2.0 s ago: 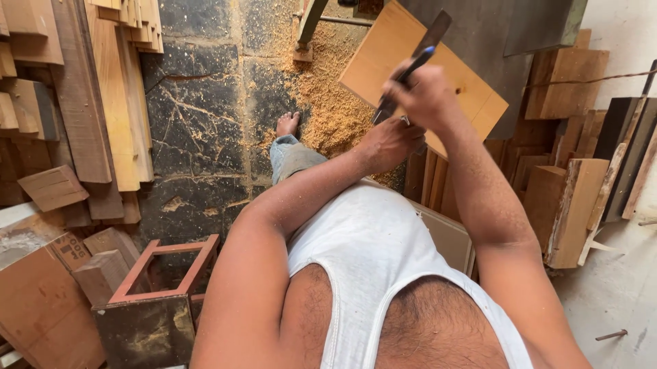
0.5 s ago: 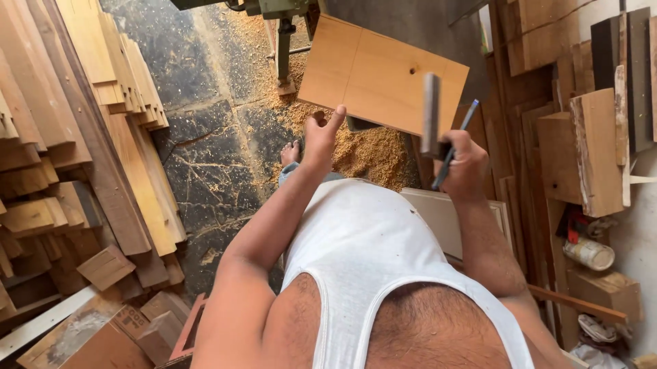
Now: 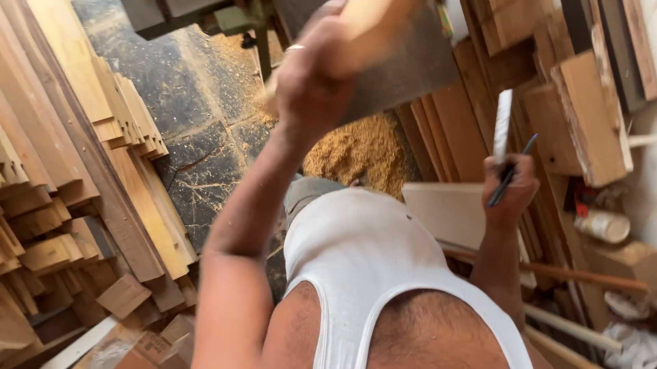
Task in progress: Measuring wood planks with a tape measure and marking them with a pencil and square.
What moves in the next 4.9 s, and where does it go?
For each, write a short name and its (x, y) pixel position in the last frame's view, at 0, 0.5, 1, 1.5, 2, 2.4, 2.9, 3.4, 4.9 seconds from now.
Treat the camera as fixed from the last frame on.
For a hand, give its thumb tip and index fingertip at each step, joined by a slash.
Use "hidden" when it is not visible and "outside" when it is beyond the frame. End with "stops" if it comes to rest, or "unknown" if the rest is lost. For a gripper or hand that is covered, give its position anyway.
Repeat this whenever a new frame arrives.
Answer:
rectangular light wooden board: (359, 31) (350, 60) (361, 71) stops
metal try square: (502, 131) (524, 142) (413, 159) (374, 84) (383, 88) (385, 89) (384, 87) (386, 86) (409, 89)
dark pen with blue end: (512, 170) (525, 181) (452, 130) (436, 126) (445, 127) (470, 117) (429, 60) (421, 126) (457, 114)
left hand: (345, 50)/(321, 24) (393, 107)/(412, 91) (379, 173)/(395, 145) (344, 131)/(346, 114) (355, 130)/(357, 113) (358, 132)/(358, 114) (354, 132)/(355, 113) (355, 132)/(356, 114) (378, 132)/(380, 111)
right hand: (491, 155)/(504, 163) (504, 164)/(509, 175) (422, 134)/(422, 139) (418, 120)/(430, 116) (426, 123)/(436, 116) (465, 107)/(467, 88) (417, 49)/(416, 44) (409, 114)/(403, 115) (436, 105)/(433, 102)

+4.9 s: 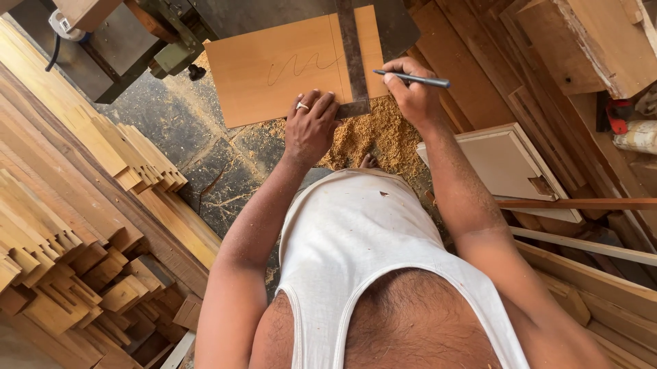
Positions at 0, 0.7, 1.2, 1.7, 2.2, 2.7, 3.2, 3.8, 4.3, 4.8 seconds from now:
metal try square: (355, 68) (356, 67) (358, 65) (350, 61) (336, 66) (291, 80) (286, 81) (296, 80) (295, 79) (298, 91)
dark pen with blue end: (413, 78) (381, 19) (391, 26) (397, 17) (415, 18) (353, 126) (354, 120) (333, 92) (276, 85) (252, 80)
left hand: (339, 122)/(334, 100) (338, 121)/(334, 99) (339, 121)/(336, 98) (335, 118)/(330, 98) (325, 127)/(315, 110) (338, 134)/(339, 136) (323, 134)/(320, 122) (330, 134)/(331, 119) (331, 134)/(334, 123) (329, 134)/(329, 129)
right hand: (388, 76)/(384, 74) (365, 12)/(363, 6) (375, 46)/(375, 58) (375, 14)/(373, 6) outside (339, 135)/(337, 116) (336, 136)/(340, 114) (317, 93)/(308, 77) (265, 105)/(272, 101) (249, 98)/(254, 94)

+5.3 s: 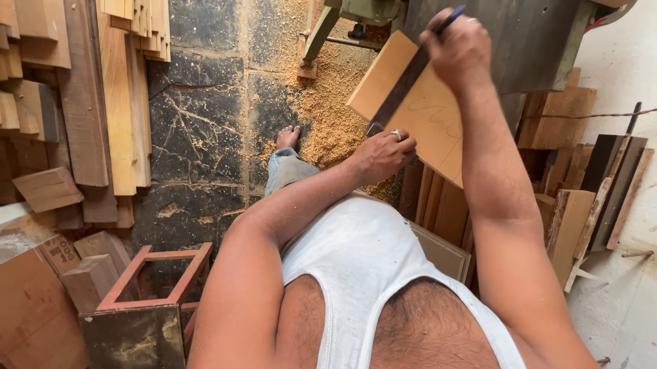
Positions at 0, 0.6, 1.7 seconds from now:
rectangular light wooden board: (429, 111) (429, 111) (382, 122)
metal try square: (400, 90) (440, 120) (462, 26)
dark pen with blue end: (443, 26) (487, 141) (470, 107)
left hand: (400, 158)/(411, 152) (439, 151)/(445, 131) (325, 96)/(309, 86)
right hand: (431, 30)/(436, 28) (451, 152)/(479, 116) (444, 109)/(467, 85)

